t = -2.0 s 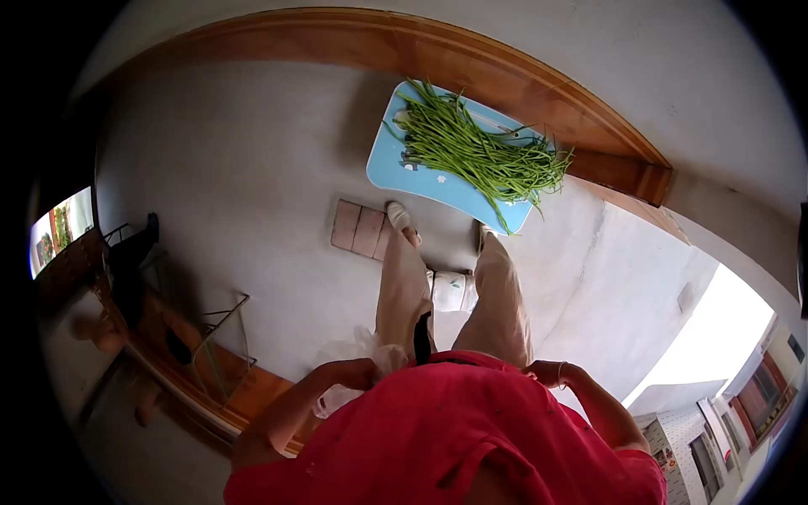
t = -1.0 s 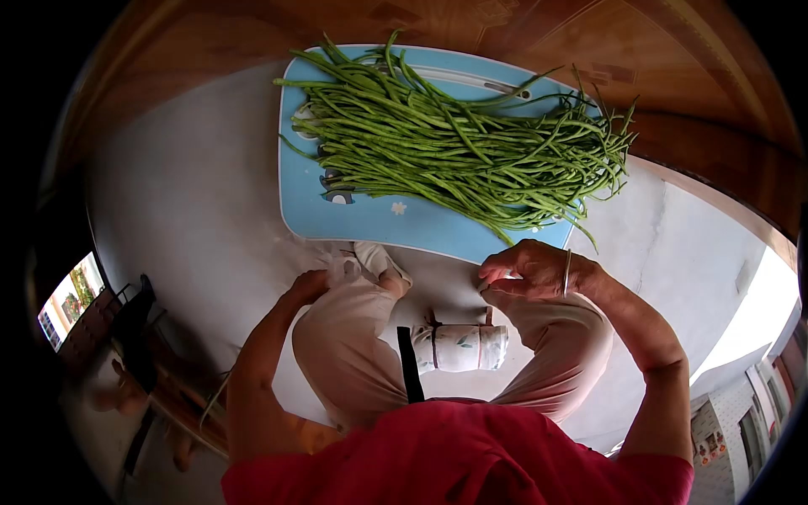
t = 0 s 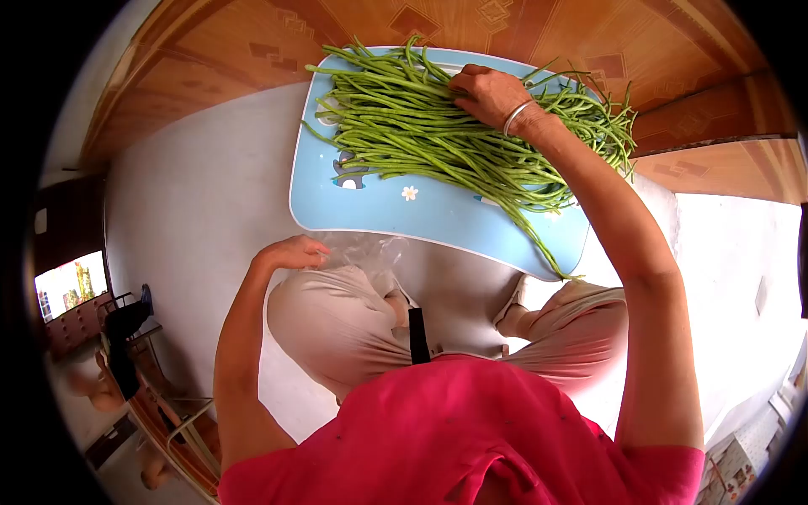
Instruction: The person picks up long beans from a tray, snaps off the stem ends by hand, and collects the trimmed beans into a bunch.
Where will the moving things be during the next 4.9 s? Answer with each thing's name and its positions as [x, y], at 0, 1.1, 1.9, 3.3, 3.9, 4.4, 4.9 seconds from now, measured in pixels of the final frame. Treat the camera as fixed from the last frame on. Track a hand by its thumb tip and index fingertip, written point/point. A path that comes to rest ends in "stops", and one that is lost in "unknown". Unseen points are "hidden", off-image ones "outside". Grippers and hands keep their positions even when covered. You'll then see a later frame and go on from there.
short green bean: hidden hidden [212, 435] [269, 233] [278, 226] stops
left hand: [323, 260]/[328, 251] [406, 189]/[410, 187] [308, 212]/[322, 204] [294, 174]/[289, 164] [326, 173]/[325, 165] [342, 170]/[342, 164] [340, 172]/[339, 169]
right hand: [460, 101]/[460, 90] [490, 180]/[498, 178] [409, 260]/[418, 253] [440, 200]/[444, 195] [449, 182]/[454, 172] [462, 169]/[457, 164] [448, 180]/[455, 165]

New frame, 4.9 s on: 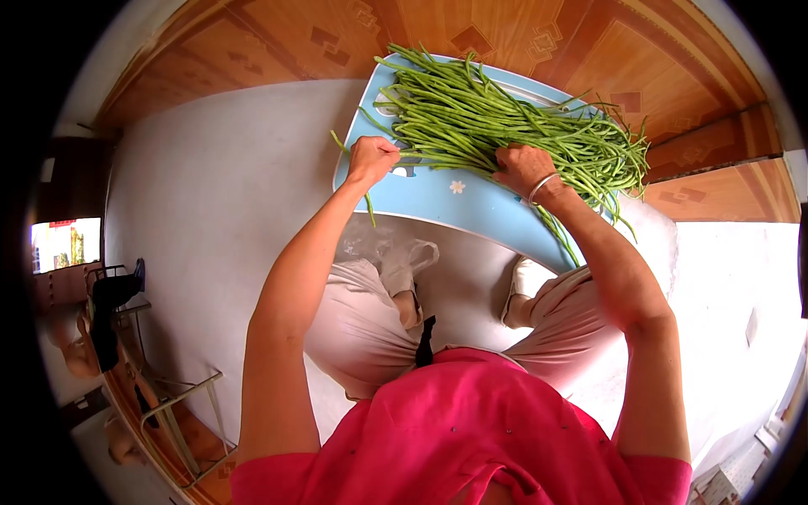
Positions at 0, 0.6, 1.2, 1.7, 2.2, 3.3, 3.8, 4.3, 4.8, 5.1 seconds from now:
bunch of long green beans: [448, 158] [447, 140] [478, 139] [476, 166] [464, 169] [443, 136] [398, 124] [365, 158] [383, 171] [424, 173]
left hand: [396, 157]/[395, 154] [436, 143]/[439, 131] [435, 147]/[433, 137] [460, 168]/[456, 172] [465, 163]/[469, 168] [390, 105]/[412, 99] [306, 94]/[321, 83] [321, 80]/[332, 83] [368, 105]/[376, 115] [436, 133]/[446, 133]
right hand: [499, 176]/[506, 165] [449, 148]/[445, 131] [466, 126]/[466, 115] [498, 164]/[502, 165] [487, 181]/[487, 172] [522, 143]/[522, 152] [541, 148]/[533, 144] [512, 157]/[515, 156] [492, 173]/[496, 168] [514, 142]/[515, 144]

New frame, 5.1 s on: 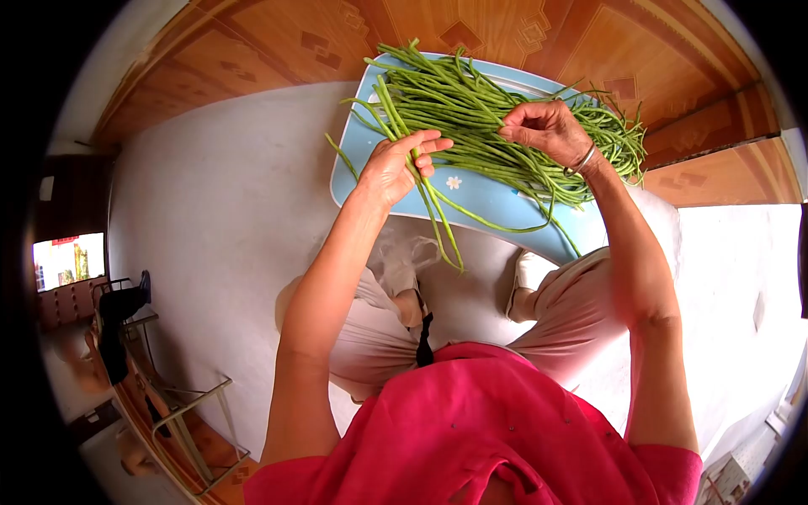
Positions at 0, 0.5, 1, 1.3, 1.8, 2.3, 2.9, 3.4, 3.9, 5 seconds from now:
thin dark green long bean: hidden hidden hidden hidden hidden [491, 102] [503, 86] [467, 145] [466, 153] [459, 167]
bunch of long green beans: [417, 170] [425, 149] [343, 128] [301, 144] [347, 157] [373, 162] [375, 162] [400, 139] [436, 144] [430, 154]
left hand: [425, 130]/[436, 129] [437, 117]/[454, 103] [296, 75]/[316, 67] [226, 94]/[225, 98] [306, 87]/[313, 90] [340, 96]/[352, 98] [346, 93]/[360, 95] [415, 102]/[430, 94] [475, 142]/[488, 157] [463, 139]/[478, 159]
right hand: [504, 134]/[505, 136] [494, 153]/[493, 156] [510, 154]/[512, 161] [519, 162]/[524, 169] [499, 134]/[500, 128] [504, 108]/[506, 106] [522, 95]/[519, 101] [466, 135]/[460, 142] [492, 109]/[478, 108] [525, 113]/[520, 114]

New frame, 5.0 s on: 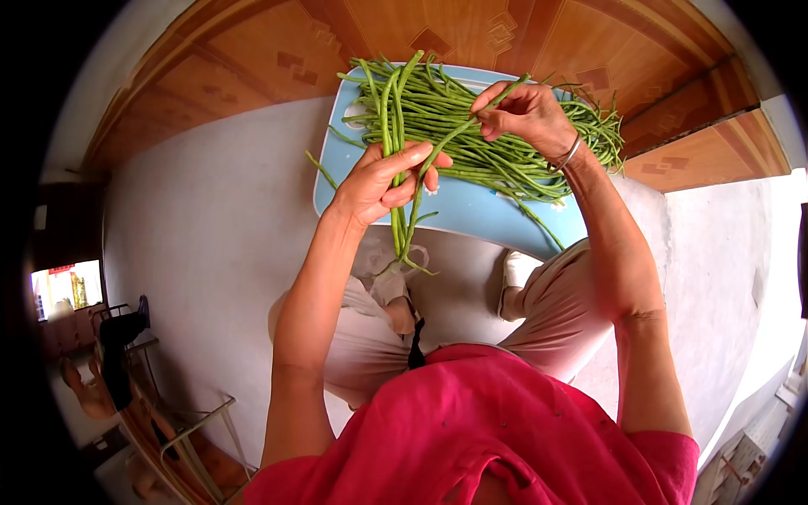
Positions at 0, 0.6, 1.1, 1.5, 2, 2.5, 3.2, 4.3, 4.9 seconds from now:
thin dark green long bean: [425, 173] [435, 162] [528, 196] [269, 175] [348, 175] [395, 188] stops
bunch of long green beans: [395, 164] [403, 163] [343, 164] [231, 202] [235, 191] [269, 183] [340, 168] [412, 140] [396, 139]
left hand: [425, 146]/[443, 164] [441, 166]/[449, 176] [371, 120]/[391, 128] [188, 118]/[215, 107] [200, 119]/[226, 111] [238, 106]/[263, 105] [345, 113]/[362, 117] [453, 144]/[469, 138] [426, 124]/[449, 118]
right hand: [486, 114]/[482, 115] [508, 76]/[498, 73] [587, 42]/[559, 40] [383, 106]/[393, 121] [316, 125]/[319, 127] [421, 160]/[425, 155] [465, 134]/[468, 129] [495, 68]/[476, 50] [508, 71]/[504, 69]

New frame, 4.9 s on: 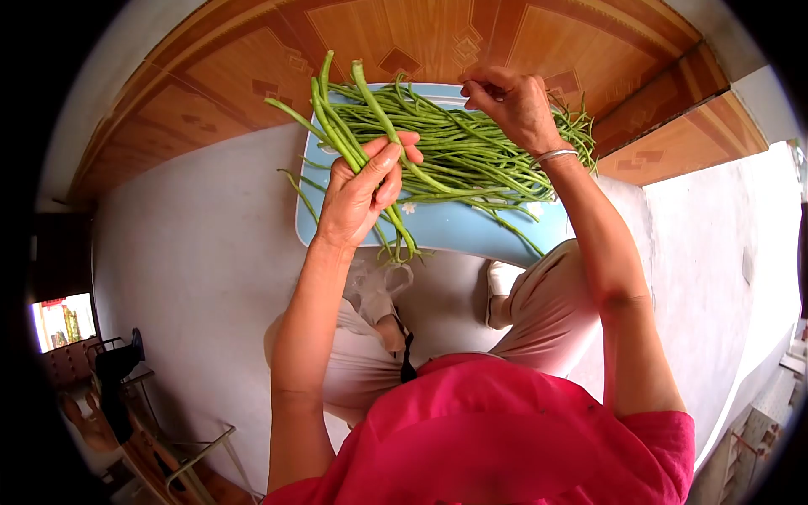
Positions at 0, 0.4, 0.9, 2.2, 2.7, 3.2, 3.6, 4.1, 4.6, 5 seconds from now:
bunch of long green beans: [366, 164] [362, 167] [349, 175] [370, 174] [360, 186] [361, 189] [364, 181] [370, 168] [368, 163] [362, 162]
left hand: [394, 148]/[415, 140] [360, 134]/[383, 121] [315, 136]/[333, 124] [340, 144]/[355, 145] [335, 158]/[348, 166] [340, 162]/[350, 169] [354, 152]/[366, 150] [373, 142]/[380, 124] [371, 140]/[379, 123] [355, 139]/[358, 121]
right hand: [471, 87]/[467, 86] [462, 162]/[470, 149] [441, 158]/[445, 142] [457, 173]/[453, 167] [422, 147]/[419, 129] [421, 145]/[419, 135] [429, 127]/[432, 129] [454, 188]/[458, 172] [461, 169]/[453, 147] [466, 163]/[458, 138]

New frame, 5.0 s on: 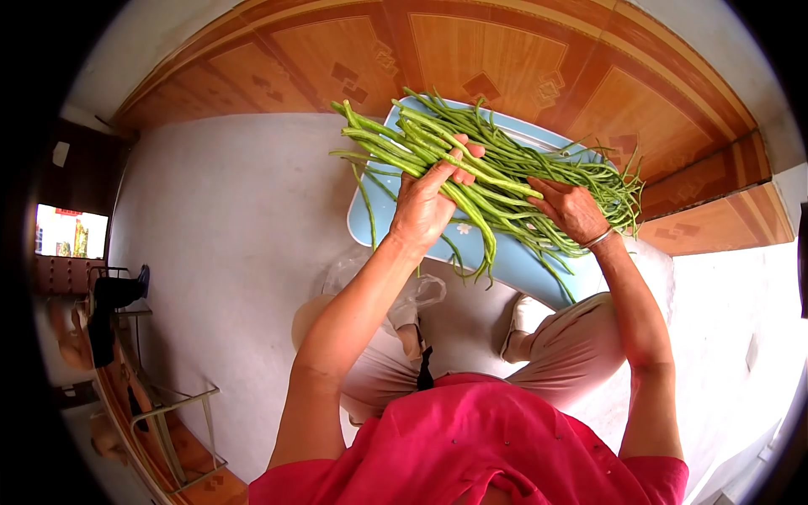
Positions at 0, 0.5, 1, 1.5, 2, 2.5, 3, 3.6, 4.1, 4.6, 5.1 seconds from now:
bunch of long green beans: [448, 177] [452, 177] [451, 173] [455, 177] [444, 167] [422, 165] [397, 171] [409, 189] [404, 183] [361, 201] [296, 230]
left hand: [457, 155]/[461, 140] [468, 184]/[471, 137] [483, 198]/[476, 137] [476, 165]/[474, 149] [447, 142]/[459, 126] [401, 118]/[419, 121] [267, 99]/[270, 105] [198, 126]/[194, 150] [202, 116]/[196, 147] [102, 197]/[96, 222] [107, 193]/[105, 216]
right hand: [536, 203]/[534, 178] [528, 201]/[528, 182] [532, 195]/[530, 179] [526, 200]/[517, 167] [481, 167]/[488, 170] [513, 234]/[521, 222] [542, 222]/[534, 189] [568, 184]/[565, 189] [530, 243]/[510, 180] [531, 240]/[525, 233] [544, 197]/[540, 195]

